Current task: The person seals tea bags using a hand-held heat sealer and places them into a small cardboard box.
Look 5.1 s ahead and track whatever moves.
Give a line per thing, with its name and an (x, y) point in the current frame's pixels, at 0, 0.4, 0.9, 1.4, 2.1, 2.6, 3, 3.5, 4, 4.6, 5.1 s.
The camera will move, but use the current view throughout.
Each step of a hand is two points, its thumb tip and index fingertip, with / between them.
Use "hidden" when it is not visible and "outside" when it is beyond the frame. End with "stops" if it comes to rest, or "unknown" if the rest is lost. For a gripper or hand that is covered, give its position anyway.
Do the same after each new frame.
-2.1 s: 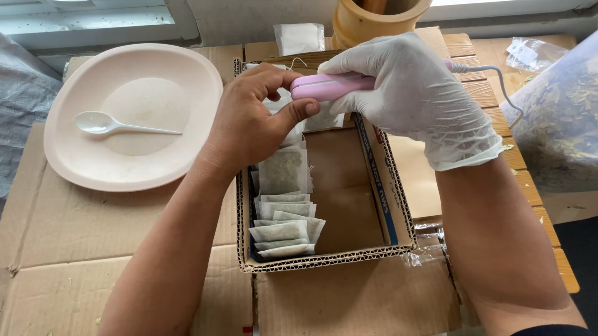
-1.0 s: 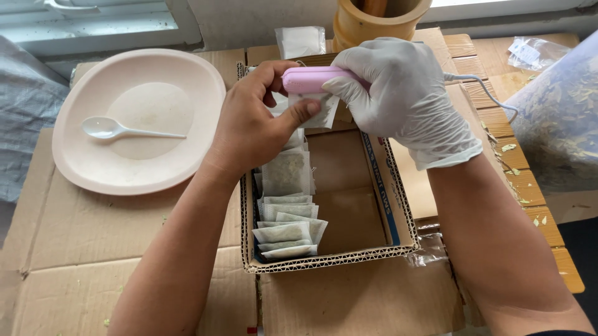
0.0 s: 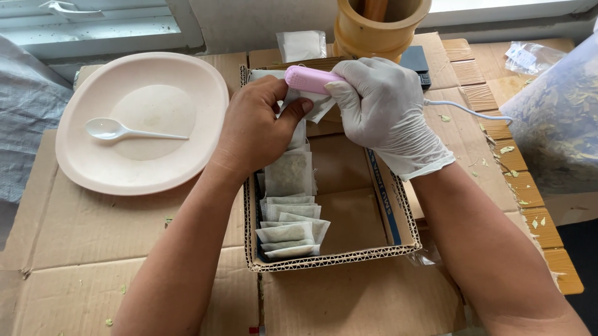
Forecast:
left hand: (309, 101)/(292, 110) (307, 101)/(293, 111) (311, 94)/(302, 88) (307, 88)/(302, 86) (303, 84)/(303, 87) stops

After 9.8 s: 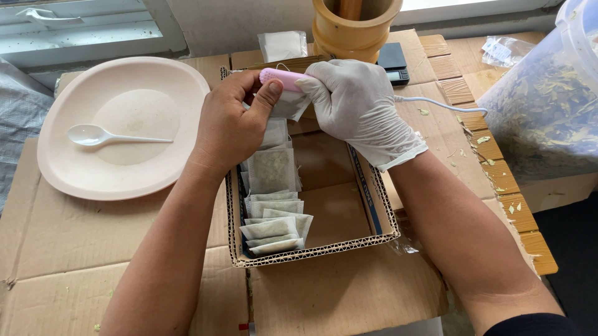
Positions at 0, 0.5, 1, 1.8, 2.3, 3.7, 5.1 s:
pink hand-held heat sealer: (305, 77) (305, 78) (305, 78) (305, 78) (314, 56) (397, 100) (398, 111)
white tea bag with string: (290, 103) (290, 104) (290, 103) (292, 103) (291, 95) (327, 109) (300, 84)
left hand: (278, 83)/(281, 86) (277, 82)/(282, 86) (277, 82)/(281, 85) (286, 96)/(280, 89) (282, 106)/(268, 61) (318, 116)/(307, 117) (292, 89)/(276, 98)
right hand: (305, 77)/(320, 92) (305, 77)/(320, 94) (306, 77)/(320, 93) (304, 76)/(317, 92) (316, 59)/(331, 81) (384, 120)/(395, 108) (345, 57)/(332, 50)

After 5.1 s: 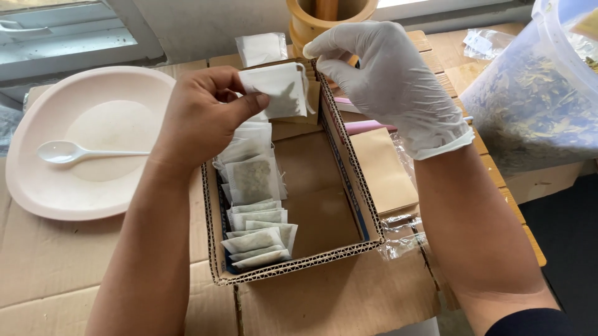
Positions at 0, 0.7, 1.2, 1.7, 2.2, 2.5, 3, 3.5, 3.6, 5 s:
white tea bag with string: (277, 91) (292, 134) (297, 141) (304, 143) (282, 157) (279, 159) (276, 162) (279, 165) (279, 165) hidden
left hand: (269, 96)/(253, 106) (283, 137)/(275, 137) (287, 145)/(277, 142) (278, 148)/(271, 113) (261, 147)/(275, 123) (255, 138)/(270, 120) (254, 135)/(268, 122) (279, 128)/(284, 77) (275, 128)/(281, 81) (363, 223)/(362, 136)
right hand: (321, 61)/(306, 54) (292, 122)/(279, 74) (282, 133)/(270, 100) (312, 122)/(286, 77) (284, 130)/(275, 122) (291, 130)/(259, 123) (295, 118)/(271, 91) (306, 103)/(298, 79) (310, 103)/(304, 79) (395, 127)/(382, 121)

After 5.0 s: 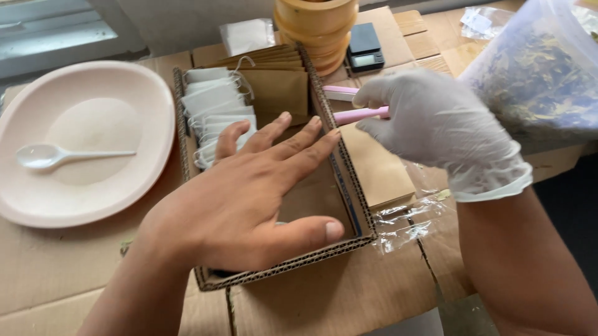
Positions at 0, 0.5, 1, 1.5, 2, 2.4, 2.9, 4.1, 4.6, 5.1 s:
brown paper envelope: (376, 168) (376, 168) (376, 168) (376, 168) (376, 168) (376, 170) (387, 117) (263, 102) (263, 100) (259, 98)
left hand: (339, 227)/(337, 134) (399, 200)/(380, 131) (381, 198)/(366, 132) (377, 197)/(358, 138) (377, 197)/(348, 150) (378, 201)/(366, 133) (337, 164)/(362, 86) (253, 114)/(231, 126) (276, 126)/(205, 43) (259, 114)/(219, 45)
right hand: (376, 120)/(363, 115) (355, 162)/(365, 122) (359, 151)/(367, 118) (355, 156)/(362, 121) (358, 165)/(352, 153) (357, 142)/(348, 136) (370, 103)/(364, 84) (280, 65)/(254, 35) (274, 77)/(257, 51) (270, 76)/(251, 51)

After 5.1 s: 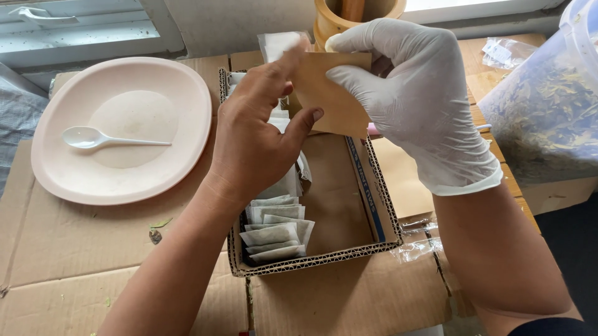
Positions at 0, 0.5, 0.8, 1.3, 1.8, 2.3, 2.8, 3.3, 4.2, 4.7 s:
brown paper envelope: (332, 93) (324, 96) (319, 105) (318, 113) (330, 109) (316, 118) (321, 104) (326, 113) (320, 110) (315, 69)
left hand: (319, 110)/(299, 42) (337, 129)/(289, 37) (336, 152)/(291, 43) (345, 155)/(306, 55) (322, 129)/(324, 85) (302, 118)/(304, 115) (305, 112)/(304, 110) (308, 111)/(312, 115) (311, 138)/(298, 96) (313, 113)/(272, 40)
right hand: (341, 75)/(328, 51) (324, 92)/(304, 63) (304, 123)/(334, 120) (329, 102)/(304, 94) (332, 102)/(322, 67) (327, 116)/(304, 70) (335, 109)/(299, 79) (324, 128)/(287, 65) (341, 103)/(330, 34) (340, 64)/(350, 60)

